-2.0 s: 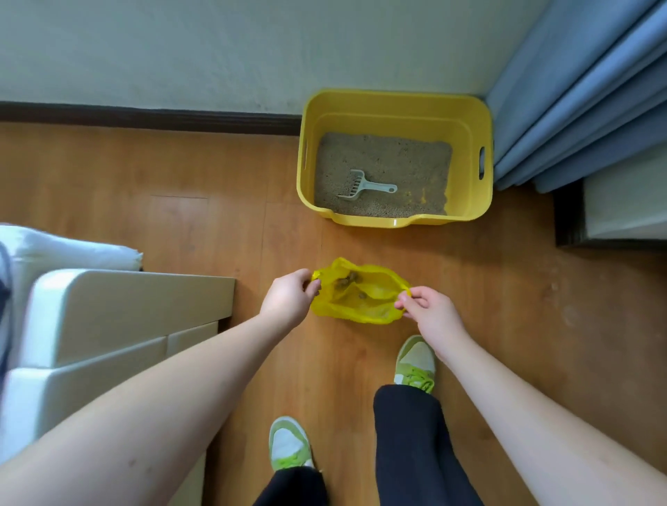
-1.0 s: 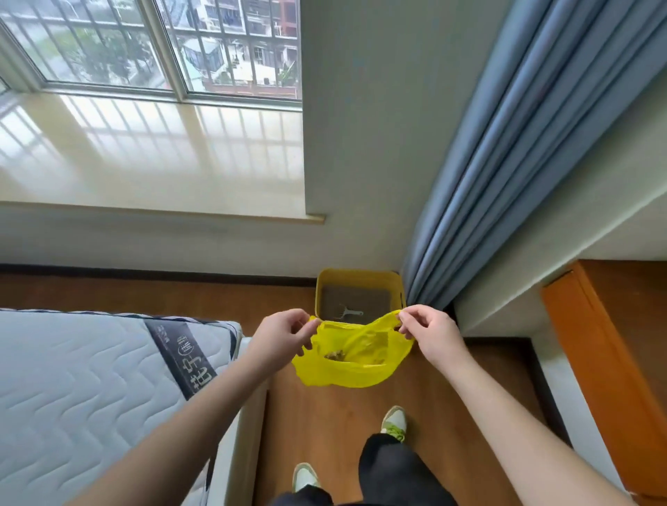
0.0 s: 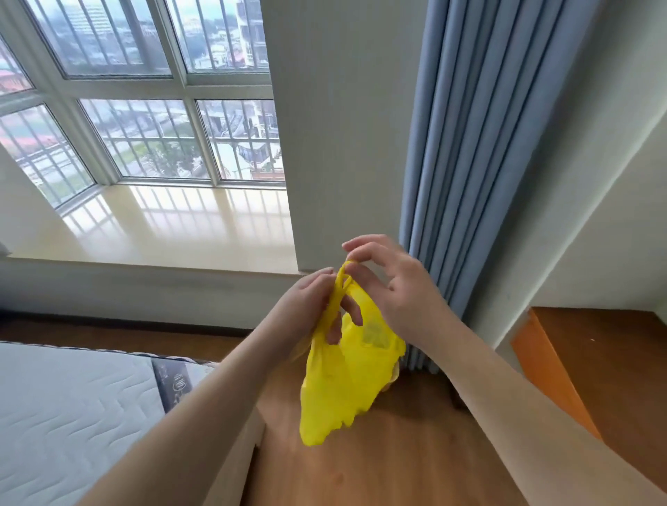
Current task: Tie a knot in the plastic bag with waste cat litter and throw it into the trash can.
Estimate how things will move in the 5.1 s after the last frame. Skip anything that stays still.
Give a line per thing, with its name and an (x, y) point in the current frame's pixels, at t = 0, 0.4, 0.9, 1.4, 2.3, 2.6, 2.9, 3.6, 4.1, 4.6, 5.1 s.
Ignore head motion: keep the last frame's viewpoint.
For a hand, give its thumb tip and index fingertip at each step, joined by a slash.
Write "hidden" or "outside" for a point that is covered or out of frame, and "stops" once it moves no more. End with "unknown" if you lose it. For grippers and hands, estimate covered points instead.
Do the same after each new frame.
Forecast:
yellow plastic waste bag: (346, 367) (376, 370) (379, 337) (378, 344) (378, 343) (400, 363) (394, 378) outside hidden hidden hidden
left hand: (338, 278)/(352, 291) (395, 303)/(382, 302) (380, 266)/(368, 275) (361, 252)/(358, 267) (396, 344)/(366, 292) (372, 346)/(384, 325) (384, 352)/(388, 329) outside unknown
right hand: (348, 265)/(342, 266) (398, 268)/(387, 277) (433, 269)/(421, 291) (416, 297)/(415, 318) (470, 270)/(459, 286) (438, 305)/(442, 311) (412, 351)/(394, 313) outside unknown

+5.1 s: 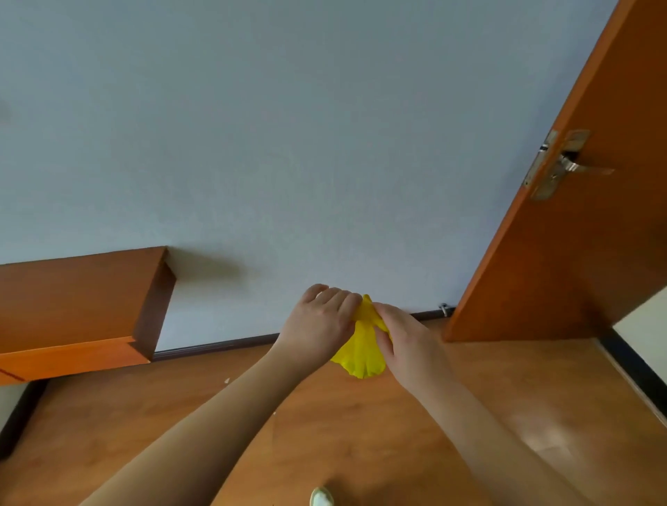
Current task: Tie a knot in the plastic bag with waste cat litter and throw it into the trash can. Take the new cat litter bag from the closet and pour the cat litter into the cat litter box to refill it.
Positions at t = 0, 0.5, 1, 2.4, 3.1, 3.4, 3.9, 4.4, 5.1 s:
yellow plastic waste bag: (363, 342) (387, 293) (388, 261) (370, 327) (367, 339) stops
left hand: (343, 315)/(350, 306) (376, 269)/(380, 261) (380, 239)/(383, 233) (365, 324)/(364, 319) (363, 335)/(359, 331) (365, 328)/(361, 321) (362, 319)/(358, 309) (363, 281)/(353, 269) (396, 241)/(384, 222)
right hand: (375, 332)/(372, 305) (399, 276)/(395, 256) (399, 242)/(395, 229) (376, 323)/(372, 316) (374, 336)/(371, 329) (373, 334)/(371, 324) (373, 321)/(373, 311) (373, 286)/(373, 281) (409, 263)/(410, 256)

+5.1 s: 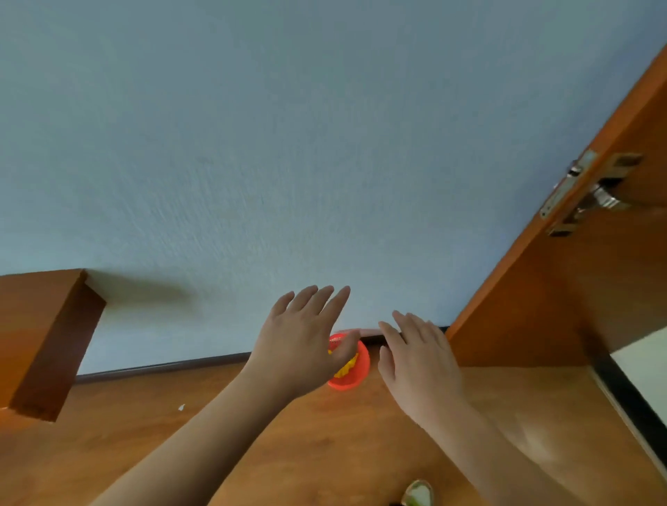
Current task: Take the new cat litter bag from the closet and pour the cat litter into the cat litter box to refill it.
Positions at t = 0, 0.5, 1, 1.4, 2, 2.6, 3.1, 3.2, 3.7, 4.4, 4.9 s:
left hand: (358, 331)/(345, 287) outside unknown
right hand: (379, 351)/(383, 329) outside unknown

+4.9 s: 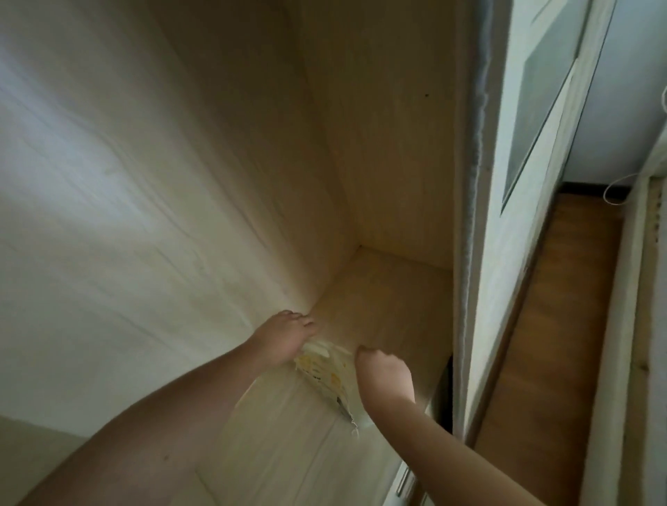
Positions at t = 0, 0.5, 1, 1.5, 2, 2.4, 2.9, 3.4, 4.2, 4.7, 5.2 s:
cream and yellow cat litter bag: (329, 377) (391, 447) outside hidden hidden hidden hidden hidden hidden hidden hidden
left hand: (292, 354)/(306, 337) (356, 412)/(376, 416) outside unknown
right hand: (383, 377)/(366, 365) (515, 494)/(484, 485) unknown

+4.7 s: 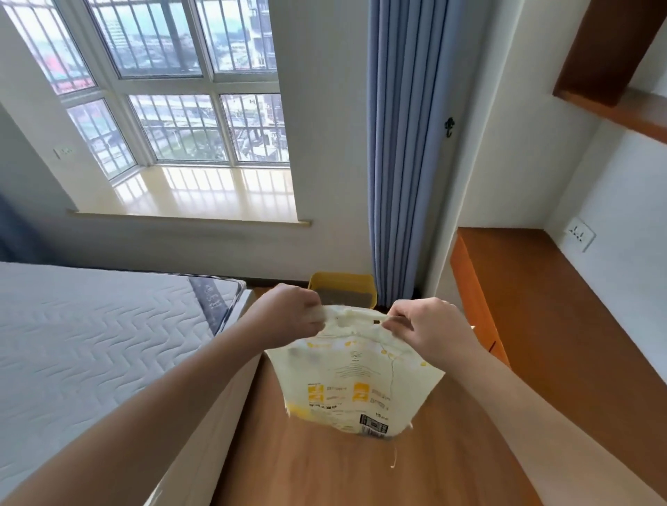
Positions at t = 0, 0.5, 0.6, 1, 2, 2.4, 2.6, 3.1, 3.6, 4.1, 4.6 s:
cream and yellow cat litter bag: (351, 370) (328, 300) (319, 287) (295, 244) (305, 199) (291, 210) (286, 199) (286, 213) (295, 203) (306, 211) (303, 244)
left hand: (327, 319)/(316, 318) (328, 255)/(322, 256) (324, 244)/(318, 245) (303, 213)/(299, 215) (291, 191)/(283, 180) (282, 241)/(270, 234) (268, 229)/(267, 225) (267, 221)/(263, 228) (274, 225)/(270, 230) (282, 235)/(282, 235) (278, 266)/(276, 266)
right hand: (381, 319)/(386, 322) (366, 262)/(370, 264) (359, 254)/(364, 256) (317, 216)/(316, 213) (304, 183)/(303, 188) (297, 180)/(295, 185) (293, 166)/(291, 168) (290, 165)/(292, 151) (282, 202)/(277, 209) (289, 215)/(286, 219) (299, 230)/(295, 233)

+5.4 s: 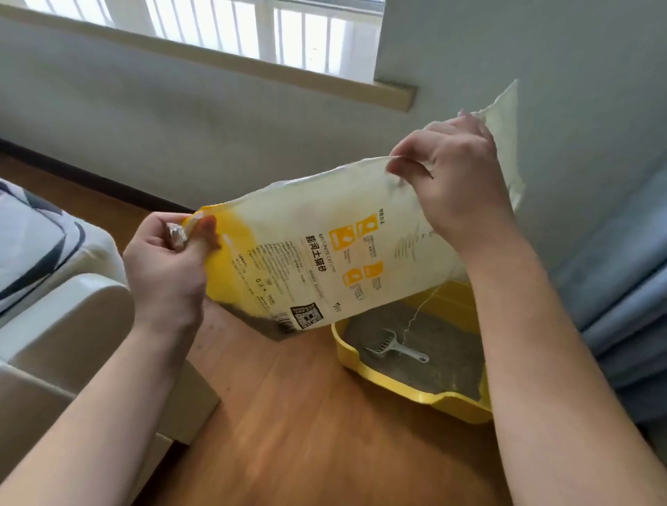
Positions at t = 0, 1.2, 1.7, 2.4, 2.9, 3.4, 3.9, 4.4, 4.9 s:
cream and yellow cat litter bag: (344, 243) (359, 293) (358, 296) (355, 295) (368, 307) (379, 297) (386, 297) (370, 289) (365, 291)
left hand: (214, 212)/(202, 225) (279, 222)/(271, 228) (299, 218)/(289, 226) (312, 217)/(301, 221) (325, 230)/(313, 233) (295, 257)/(283, 252) (292, 272)/(291, 269) (289, 240)/(286, 238) (297, 237)/(293, 233)
right hand: (391, 154)/(390, 156) (433, 239)/(433, 242) (436, 251)/(434, 254) (436, 259)/(433, 260) (423, 255)/(421, 262) (405, 239)/(401, 246) (422, 236)/(418, 241) (430, 239)/(428, 242) (441, 266)/(439, 267)

